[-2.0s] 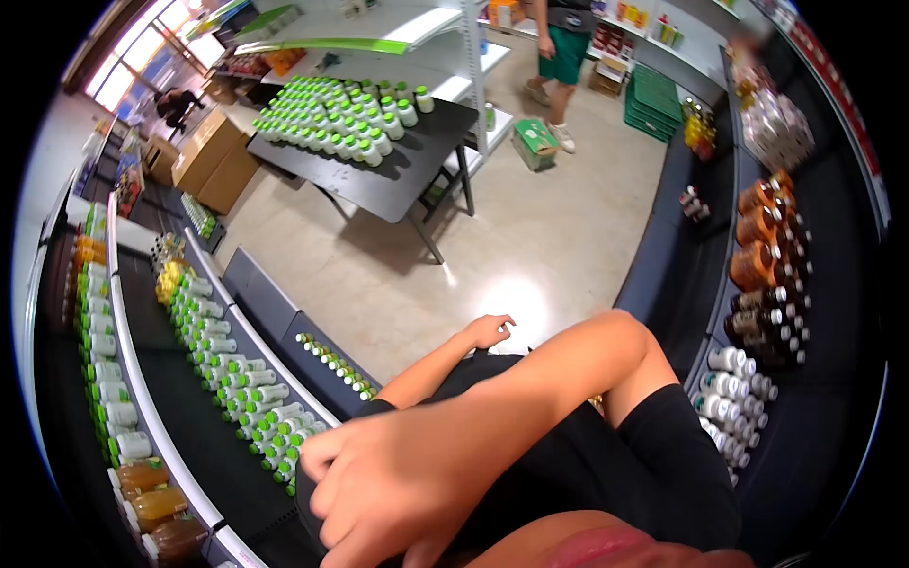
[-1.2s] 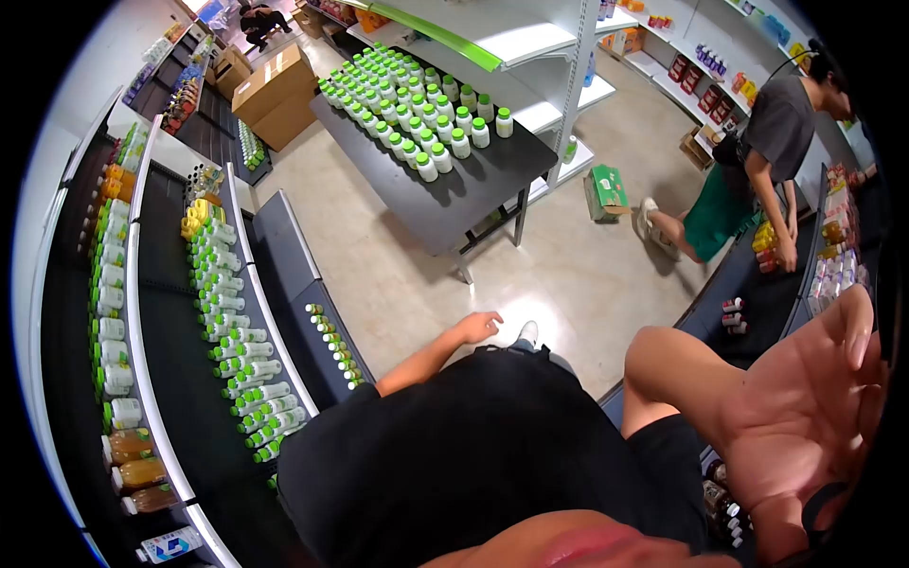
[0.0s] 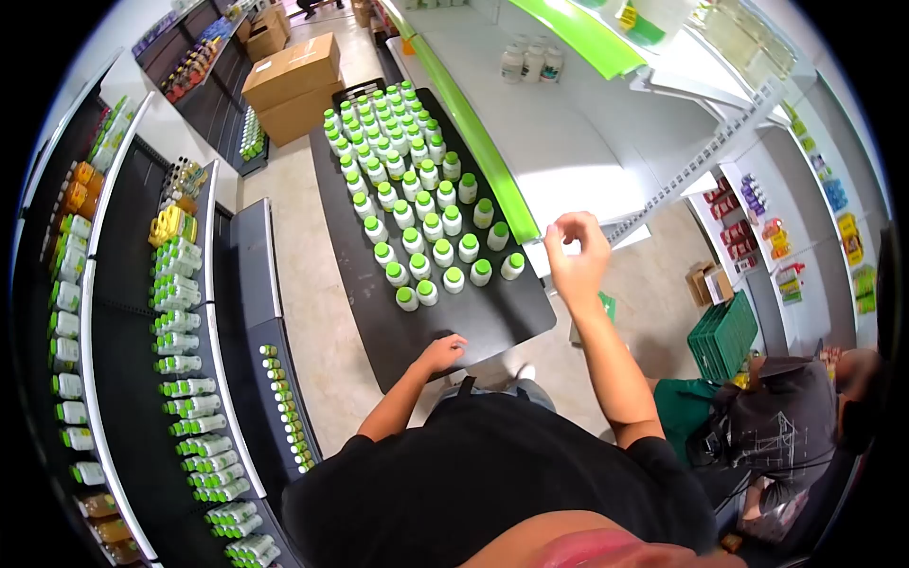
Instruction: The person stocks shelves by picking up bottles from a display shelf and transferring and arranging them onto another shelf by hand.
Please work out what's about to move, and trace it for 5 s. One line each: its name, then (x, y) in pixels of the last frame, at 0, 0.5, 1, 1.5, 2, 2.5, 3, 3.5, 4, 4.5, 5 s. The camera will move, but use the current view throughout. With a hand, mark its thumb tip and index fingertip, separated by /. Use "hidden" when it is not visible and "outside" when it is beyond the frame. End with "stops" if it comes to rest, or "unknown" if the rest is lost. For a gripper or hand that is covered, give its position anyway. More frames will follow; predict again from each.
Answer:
white bottle with white cap and teal label: (511, 64) (523, 75) (512, 71) (500, 80) (540, 138) (581, 164) (605, 186) (595, 384) (577, 533) (527, 563) outside
left hand: (462, 352)/(465, 342) (457, 342)/(454, 335) (491, 378)/(483, 372) (454, 334)/(449, 326) (511, 236)/(497, 209) (587, 188)/(556, 157) (591, 200)/(583, 174) (587, 390)/(567, 366) (585, 513)/(556, 517) (537, 548)/(516, 552) outside
right hand: (554, 226)/(561, 223) (519, 89)/(529, 70) (497, 64)/(501, 47) (490, 88)/(494, 71) (529, 148)/(533, 133) (563, 164)/(571, 159) (589, 184)/(592, 176) (583, 381)/(582, 368) (574, 536)/(558, 537) (530, 559)/(513, 566) outside

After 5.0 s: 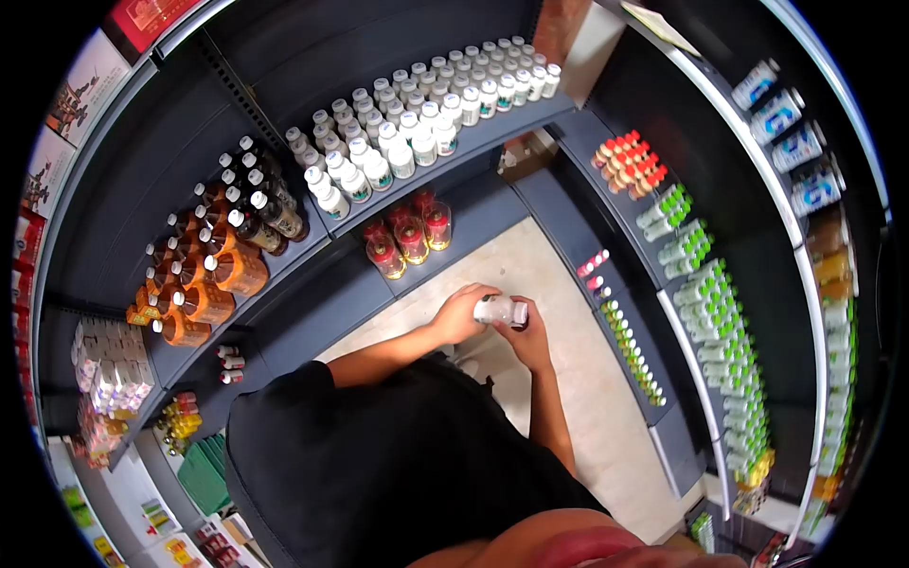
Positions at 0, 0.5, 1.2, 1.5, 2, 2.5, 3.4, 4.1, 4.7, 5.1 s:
white bottle with white cap and teal label: (500, 311) (502, 187) (464, 122) (464, 122) (464, 123) (464, 123) hidden hidden hidden hidden
left hand: (485, 324)/(497, 293) (494, 201)/(492, 171) (494, 151)/(466, 135) (510, 188)/(499, 177) (537, 234)/(528, 233) (705, 260)/(701, 262) (743, 406)/(740, 402) (733, 498)/(735, 494) (695, 563)/(696, 559) outside
right hand: (496, 322)/(510, 301) (494, 192)/(505, 175) (466, 128)/(467, 110) (473, 129)/(468, 106) (537, 213)/(540, 208) (565, 226)/(570, 225) (587, 405)/(583, 399) (609, 467)/(605, 463) (612, 548)/(611, 548) outside

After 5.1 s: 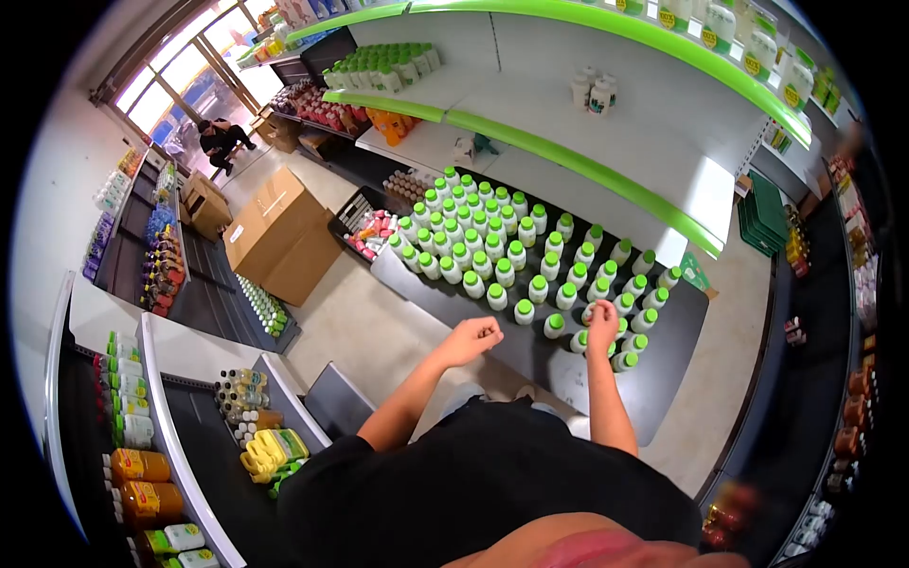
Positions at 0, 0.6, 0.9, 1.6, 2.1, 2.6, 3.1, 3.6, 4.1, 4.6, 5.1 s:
white bottle with white cap and teal label: (581, 91) (581, 91) (581, 91) (581, 91) (581, 97) (580, 93) (588, 97) (584, 103) (588, 122) (580, 124) (572, 120)
white bottle with white cap and teal label: (599, 97) (599, 97) (599, 97) (599, 97) (596, 103) (597, 103) (599, 102) (600, 112) (599, 134) (603, 118) (602, 125)
white bottle with white cap and teal label: (589, 77) (589, 77) (589, 77) (589, 77) (591, 77) (591, 75) (586, 81) (583, 85) (580, 104) stops
white bottle with white cap and teal label: (609, 88) (609, 88) (609, 88) hidden hidden hidden (601, 77) (604, 89) (607, 102) (602, 108) (602, 108)
left hand: (499, 336)/(494, 340) (541, 193)/(536, 194) (551, 110)/(549, 108) (561, 105)/(554, 89) (564, 107)/(555, 88) (571, 100)/(561, 86) (582, 109)/(587, 90) (577, 113)/(585, 97) (577, 134)/(579, 110) (576, 135)/(567, 118) (573, 138)/(565, 123)
right hand: (597, 305)/(595, 301) (613, 221)/(612, 218) (599, 117)/(608, 107) (568, 79)/(585, 63) (571, 81)/(589, 68) (575, 67)/(590, 68) (583, 67)/(592, 68) (597, 83)/(597, 79) (595, 96)/(598, 90) (593, 105)/(597, 98) (564, 107)/(571, 97)

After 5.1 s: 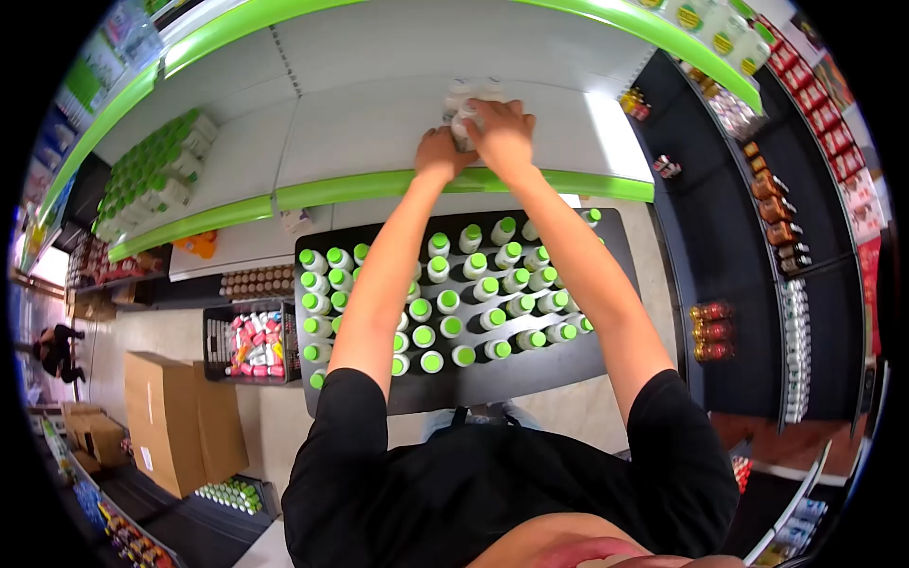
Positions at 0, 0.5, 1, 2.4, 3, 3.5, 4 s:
white bottle with white cap and teal label: (464, 129) (524, 324) (668, 456) (752, 428) (786, 375) (799, 373) (798, 369)
left hand: (480, 154)/(451, 136) (523, 346)/(514, 304) (686, 455)/(686, 448) (769, 421)/(762, 419) (790, 365)/(784, 368) (797, 374)/(799, 365) (794, 380)/(798, 364)
right hand: (469, 123)/(474, 104) (550, 334)/(560, 310) (685, 459)/(678, 457) (752, 431)/(754, 437) (793, 378)/(796, 378) (804, 372)/(809, 374) (800, 369)/(803, 372)

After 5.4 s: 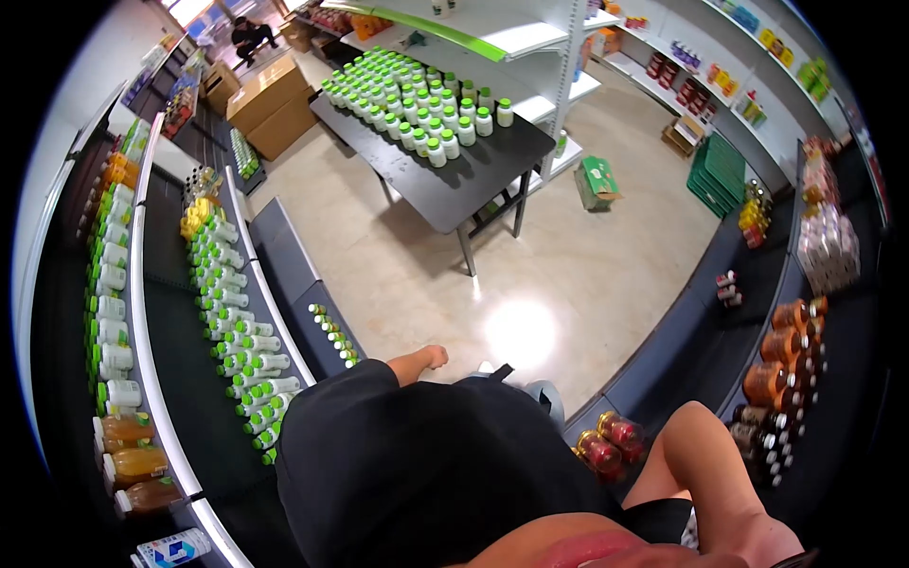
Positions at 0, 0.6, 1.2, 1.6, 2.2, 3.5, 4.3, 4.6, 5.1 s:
left hand: (449, 361)/(446, 365) (475, 301)/(476, 300) (453, 309)/(454, 315) (442, 302)/(445, 306) (394, 350)/(397, 350) (313, 231)/(317, 232) (307, 179)/(309, 183) (331, 90)/(333, 89) (424, 9)/(425, 2)

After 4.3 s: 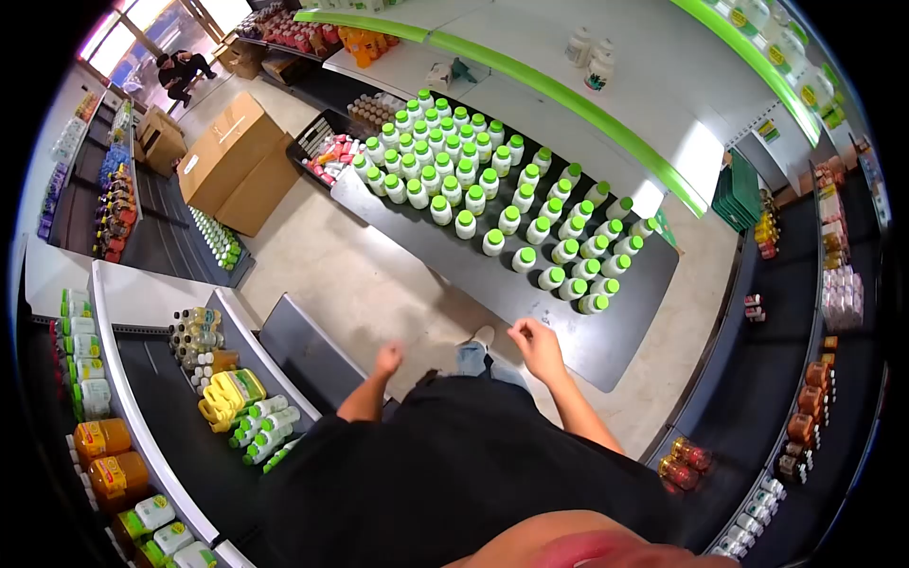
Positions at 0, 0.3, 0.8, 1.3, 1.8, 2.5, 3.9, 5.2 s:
white bottle with white cap and teal label: (598, 72) (598, 72) (598, 72) (608, 79) (604, 84) (566, 389) outside outside
left hand: (402, 346)/(405, 349) (443, 228)/(447, 225) (593, 85)/(580, 62) (609, 95)/(595, 72) (602, 93)/(603, 75) (556, 385)/(574, 380) outside outside
right hand: (512, 331)/(516, 331) (528, 314)/(528, 312) (533, 311)/(537, 306) (599, 175)/(610, 170) (596, 76)/(614, 74) (570, 412)/(563, 406) outside outside

